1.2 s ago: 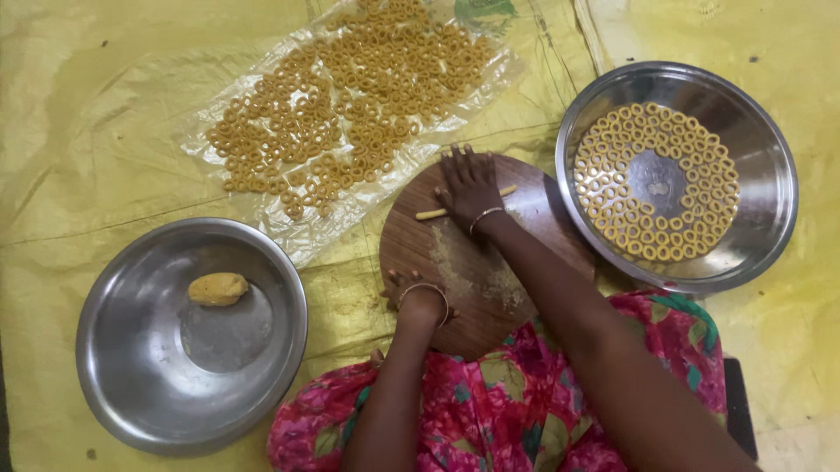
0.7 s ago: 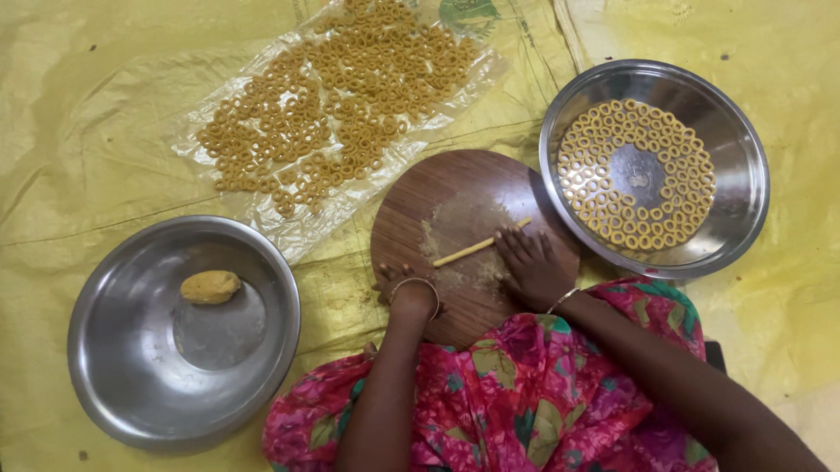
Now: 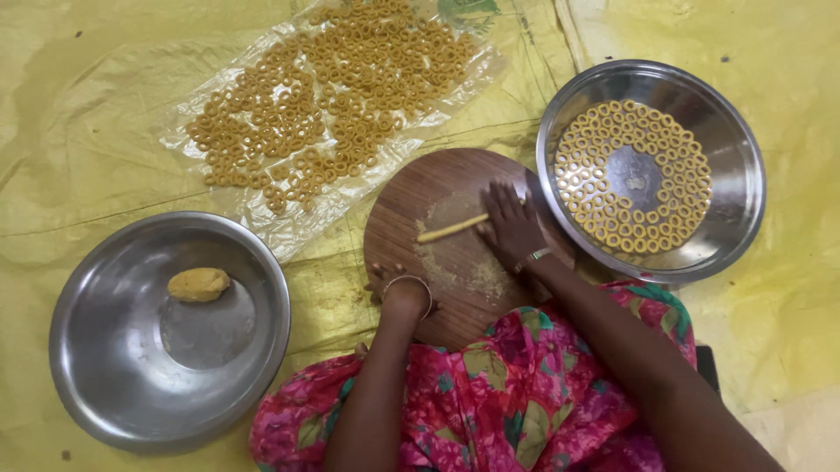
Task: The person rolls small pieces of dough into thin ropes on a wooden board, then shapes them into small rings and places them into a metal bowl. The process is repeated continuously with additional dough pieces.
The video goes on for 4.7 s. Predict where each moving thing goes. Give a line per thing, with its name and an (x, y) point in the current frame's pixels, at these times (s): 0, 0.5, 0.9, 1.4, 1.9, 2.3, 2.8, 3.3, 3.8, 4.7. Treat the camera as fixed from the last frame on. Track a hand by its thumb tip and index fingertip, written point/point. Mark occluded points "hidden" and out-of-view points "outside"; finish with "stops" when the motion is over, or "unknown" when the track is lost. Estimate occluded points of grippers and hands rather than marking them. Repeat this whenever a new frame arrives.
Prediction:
thin yellow dough rope: (470, 223) (477, 228) (465, 210) (474, 238) (458, 228) (465, 244) (460, 229) (460, 227) (459, 228) (468, 248)
left hand: (442, 310)/(408, 270) (443, 306)/(422, 273) (416, 289)/(412, 274) (399, 246)/(379, 245) (379, 239)/(360, 236) (384, 234)/(363, 240) (380, 241)/(365, 242) (383, 240)/(369, 243) (387, 239)/(369, 242) (392, 240)/(371, 244)
right hand: (479, 227)/(488, 187) (435, 254)/(432, 215) (410, 217)/(409, 180) (416, 272)/(414, 233) (391, 252)/(388, 215) (421, 282)/(410, 249) (396, 264)/(393, 226) (399, 262)/(393, 226) (400, 265)/(394, 230) (413, 298)/(412, 256)

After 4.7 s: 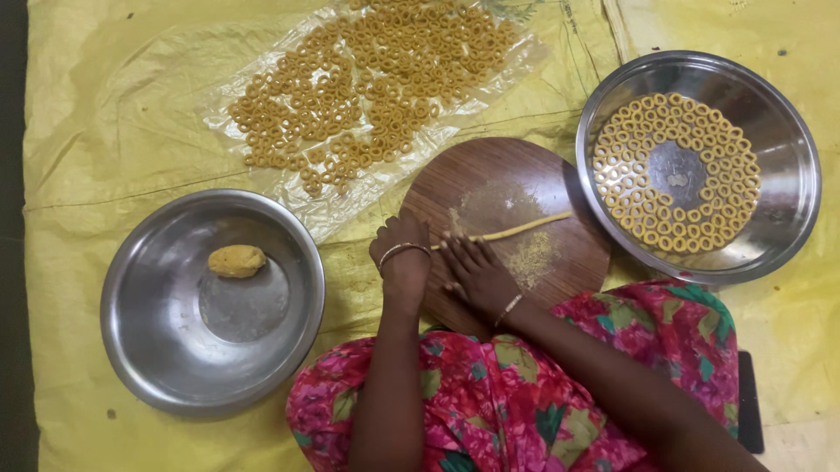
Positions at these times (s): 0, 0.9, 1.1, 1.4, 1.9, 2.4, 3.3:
right hand: (445, 283)/(445, 240) (447, 259)/(450, 218) (465, 269)/(461, 234) (437, 258)/(434, 220) (439, 276)/(432, 239) (448, 280)/(447, 240) (450, 247)/(454, 207)

